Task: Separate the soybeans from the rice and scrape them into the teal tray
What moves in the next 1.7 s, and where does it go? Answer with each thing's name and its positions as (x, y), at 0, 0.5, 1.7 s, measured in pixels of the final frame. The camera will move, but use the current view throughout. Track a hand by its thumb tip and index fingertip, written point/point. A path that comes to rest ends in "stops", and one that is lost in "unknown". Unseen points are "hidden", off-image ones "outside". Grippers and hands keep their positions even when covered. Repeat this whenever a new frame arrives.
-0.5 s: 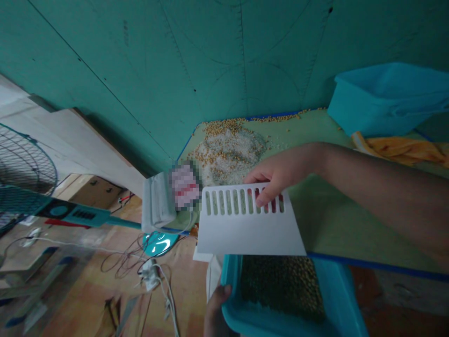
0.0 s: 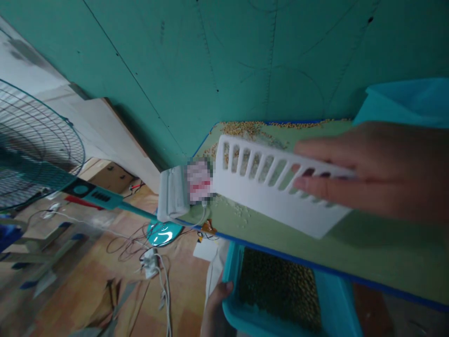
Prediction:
white slotted plastic scraper: (277, 184) (246, 236) hidden
teal tray with beans: (286, 295) (261, 297) (280, 289)
left hand: (232, 283)/(226, 290) (227, 284)/(218, 287) (228, 283)/(230, 278)
right hand: (294, 193)/(288, 186) (265, 268)/(257, 255) unknown

